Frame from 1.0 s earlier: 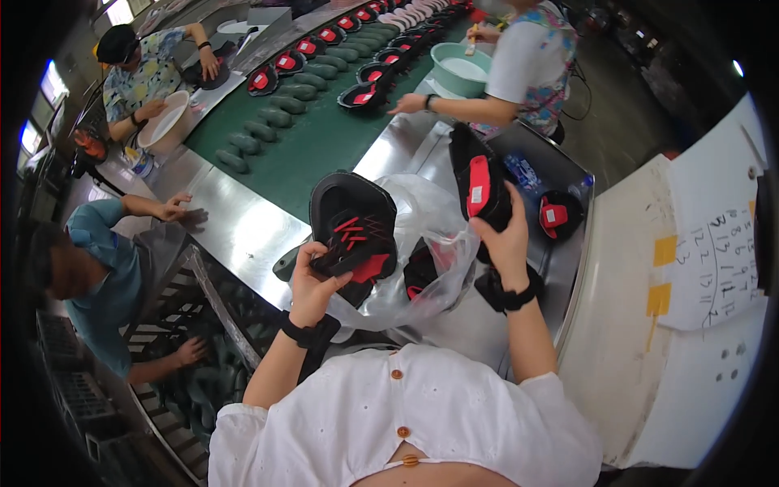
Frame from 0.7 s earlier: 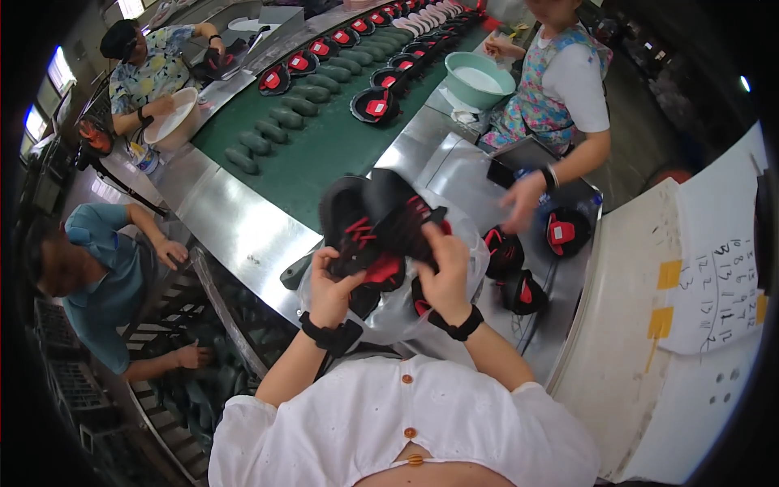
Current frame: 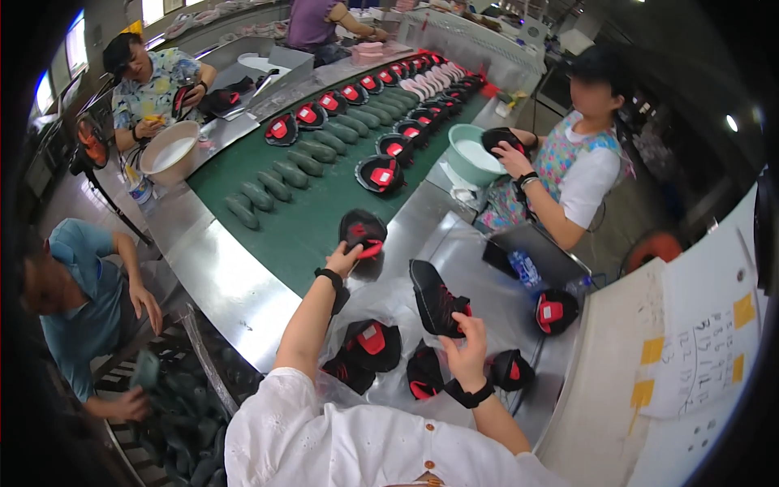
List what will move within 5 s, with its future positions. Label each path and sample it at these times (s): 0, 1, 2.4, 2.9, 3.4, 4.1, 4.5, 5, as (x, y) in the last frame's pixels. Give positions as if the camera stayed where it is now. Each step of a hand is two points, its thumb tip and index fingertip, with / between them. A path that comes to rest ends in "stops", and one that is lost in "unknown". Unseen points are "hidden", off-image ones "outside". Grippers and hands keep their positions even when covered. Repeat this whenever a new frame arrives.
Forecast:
black and red shoe upper: (437, 301) (232, 176) (232, 176) (232, 176) (232, 176) hidden hidden hidden
black and red shoe upper: (372, 345) (389, 341) (324, 326) (322, 306) (473, 313) stops
black and red shoe upper: (349, 373) (349, 373) (341, 361) (406, 370) (506, 329) (513, 326) stops
black and red shoe upper: (425, 371) (425, 371) (425, 371) (425, 371) (425, 371) (442, 358) (424, 367) (448, 359)
clear plastic bag: (389, 347) (389, 347) (389, 347) (389, 347) (389, 347) (420, 358) (409, 354) (418, 361)
left hand: (359, 246)/(351, 241) (372, 338)/(387, 319) (309, 339)/(319, 333) (302, 322)/(308, 313) (440, 351)/(448, 349) (427, 367)/(421, 346) (419, 389)/(414, 365) (421, 381)/(410, 360)
right hand: (442, 339)/(453, 318) (424, 342)/(417, 336) (351, 376)/(361, 356) (432, 364)/(426, 338) (512, 353)/(521, 343) (483, 354)/(501, 334) (433, 371)/(439, 358) (481, 346)/(473, 340)

